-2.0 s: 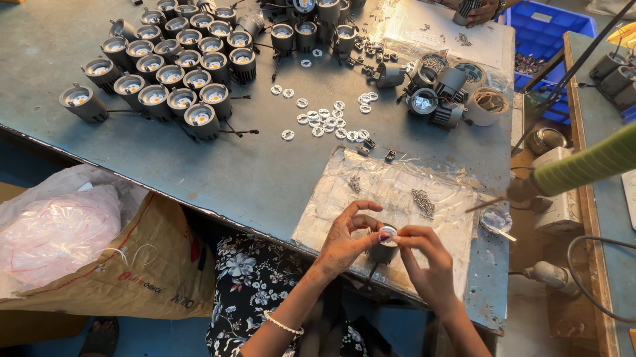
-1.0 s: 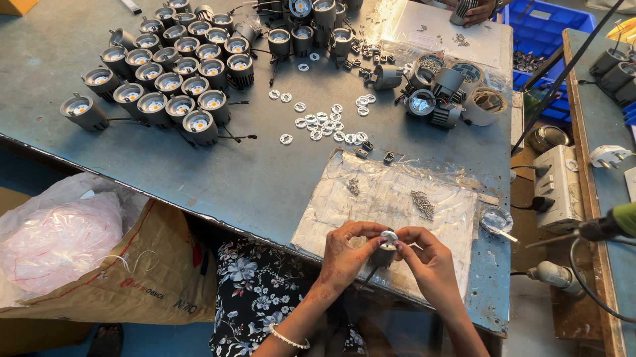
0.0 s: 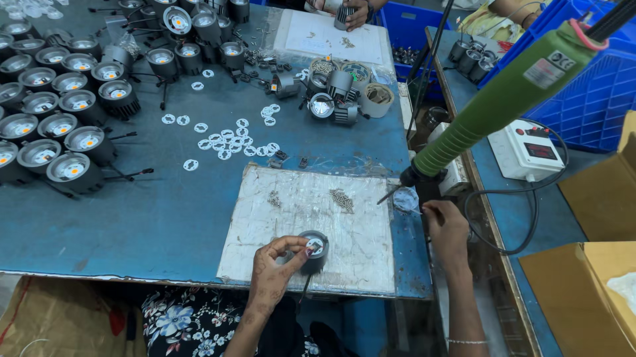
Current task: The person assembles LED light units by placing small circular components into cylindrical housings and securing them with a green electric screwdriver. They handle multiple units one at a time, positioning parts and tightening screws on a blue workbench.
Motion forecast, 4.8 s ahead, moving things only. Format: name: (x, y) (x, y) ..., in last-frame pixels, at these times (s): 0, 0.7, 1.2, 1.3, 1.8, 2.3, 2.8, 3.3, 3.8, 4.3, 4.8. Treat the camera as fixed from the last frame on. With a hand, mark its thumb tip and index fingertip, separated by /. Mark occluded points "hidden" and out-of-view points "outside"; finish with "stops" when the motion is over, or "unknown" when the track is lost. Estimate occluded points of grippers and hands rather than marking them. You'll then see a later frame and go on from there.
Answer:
thin white applicator stick: (417, 210) (416, 201) (416, 200) (416, 203) (418, 204) (417, 209) (403, 224) (331, 247) (325, 253) (326, 253) (331, 244)
left hand: (309, 252)/(308, 246) (310, 250)/(309, 244) (311, 250)/(310, 243) (311, 250)/(310, 243) (313, 249)/(312, 244) (314, 248)/(313, 244) (308, 247)/(306, 233) (307, 248)/(304, 231) (306, 247)/(299, 230) stops
right hand: (426, 210)/(427, 205) (425, 203)/(424, 199) (425, 203)/(423, 200) (423, 203)/(421, 200) (427, 202)/(426, 202) (427, 208)/(427, 208) (417, 224)/(412, 223) (342, 260)/(342, 250) (332, 274)/(331, 261) (337, 273)/(333, 260) (348, 251)/(344, 244)

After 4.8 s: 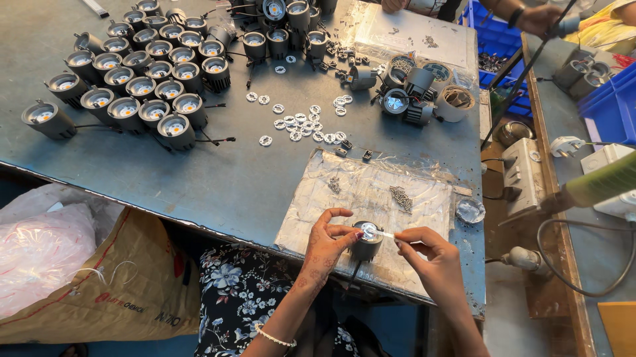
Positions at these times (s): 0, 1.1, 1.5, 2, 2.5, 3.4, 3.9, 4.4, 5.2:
thin white applicator stick: (384, 234) (381, 241) (386, 241) (381, 245) (382, 232) (384, 244) (461, 244) (476, 220) (473, 224)
right hand: (400, 244)/(397, 237) (396, 259)/(393, 249) (401, 257)/(400, 247) (394, 262)/(393, 253) (403, 239)/(398, 235) (391, 264)/(393, 253) (465, 246)/(464, 243) (480, 227)/(484, 215) (383, 236)/(375, 231)

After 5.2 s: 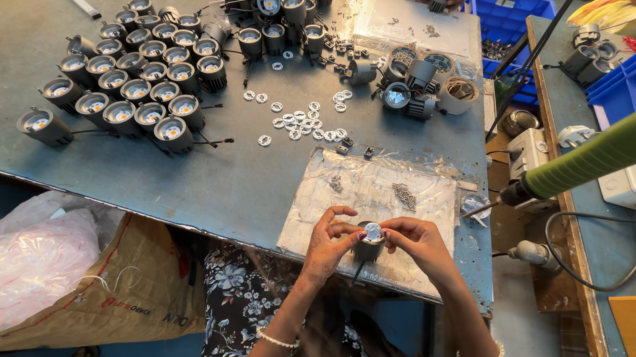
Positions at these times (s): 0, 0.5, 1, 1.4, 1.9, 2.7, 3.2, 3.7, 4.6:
white round LED chip holder: (373, 232) (374, 229) (375, 235) (373, 236) (370, 238) (370, 234) (371, 233) (370, 231) (368, 250)
left hand: (364, 236)/(354, 214) (361, 241)/(363, 228) (359, 244)/(367, 236) (363, 245)/(362, 238) (359, 246)/(358, 237) (359, 244)/(362, 233) (362, 236)/(359, 234) (365, 237)/(358, 232) (330, 251)/(335, 231)
right hand: (387, 234)/(378, 229) (387, 228)/(378, 227) (386, 231)/(379, 231) (386, 241)/(381, 230) (380, 242)/(380, 233) (379, 234)/(379, 227) (379, 233)/(378, 229) (379, 233)/(377, 229) (379, 251)/(377, 250)

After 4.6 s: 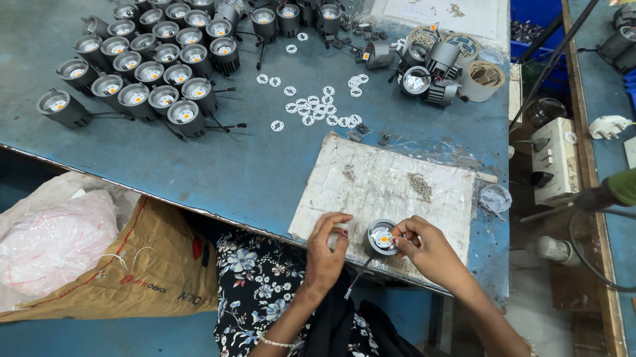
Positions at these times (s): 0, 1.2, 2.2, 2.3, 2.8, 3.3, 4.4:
left hand: (344, 238)/(350, 218) (384, 265)/(386, 233) (386, 265)/(385, 236) (384, 266)/(386, 238) (386, 271)/(383, 243) (380, 274)/(384, 251) (383, 268)/(387, 246)
right hand: (394, 240)/(392, 239) (397, 239)/(396, 235) (417, 232)/(415, 223) (416, 242)/(413, 229) (354, 284)/(348, 291) (369, 285)/(368, 289) (365, 174)/(368, 171)

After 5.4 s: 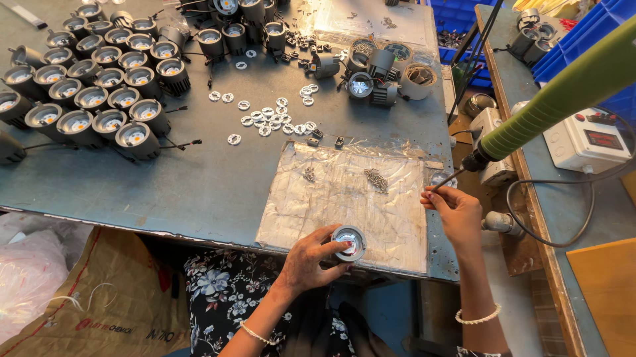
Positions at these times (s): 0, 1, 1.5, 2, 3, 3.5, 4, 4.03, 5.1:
green electric screwdriver: (555, 104) (555, 104) (509, 115) (471, 163) (440, 167) (445, 147) (367, 85) (365, 83) (455, 106)
small metal screw: (432, 190) (433, 195) (411, 190) (356, 233) (342, 233) hidden hidden hidden hidden
left hand: (348, 267)/(347, 245) (347, 267)/(347, 245) (346, 266)/(346, 244) (346, 266)/(346, 243) (345, 265)/(347, 241) (345, 266)/(347, 241) (349, 268)/(348, 238) (348, 265)/(345, 233) (309, 178)/(311, 180)
right hand: (431, 194)/(428, 188) (435, 200)/(437, 193) (580, 105)/(538, 87) (570, 179)/(451, 174) (498, 206)/(403, 190) (521, 179)/(424, 176) (397, 105)/(351, 95) (396, 102)/(350, 94) (493, 137)/(414, 119)

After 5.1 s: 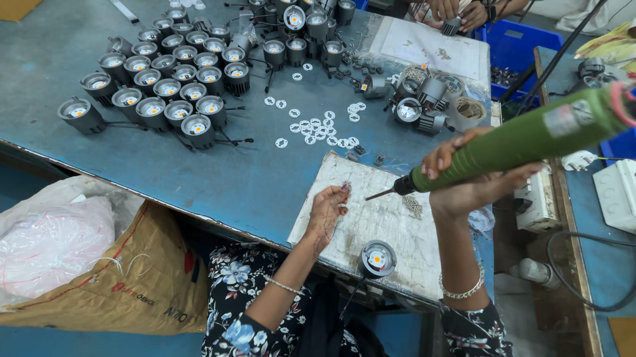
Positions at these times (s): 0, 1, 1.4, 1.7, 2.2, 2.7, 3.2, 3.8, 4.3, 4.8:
green electric screwdriver: (517, 144) (525, 150) (522, 178) (522, 217) (521, 224) (509, 220) (494, 221) (477, 219) (475, 213) (491, 195)
small metal screw: (345, 187) (363, 208) (372, 227) (381, 247) (382, 251) (378, 251) (371, 253) (368, 251) (365, 248) hidden
left hand: (346, 190)/(347, 192) (357, 206)/(361, 210) (365, 282)/(373, 218) (376, 283)/(379, 238) (373, 278)/(373, 249) (373, 279)/(375, 255) (373, 278)/(373, 258) (373, 278)/(371, 259) (368, 272)/(367, 252) (370, 272)/(369, 253)
right hand: (545, 179)/(466, 151) (589, 184)/(482, 165) (602, 197)/(502, 181) (608, 232)/(514, 212) (605, 242)/(513, 224) (590, 246)/(495, 222) (552, 252)/(472, 223) (520, 254)/(439, 222) (517, 247)/(442, 222) (568, 228)/(466, 204)

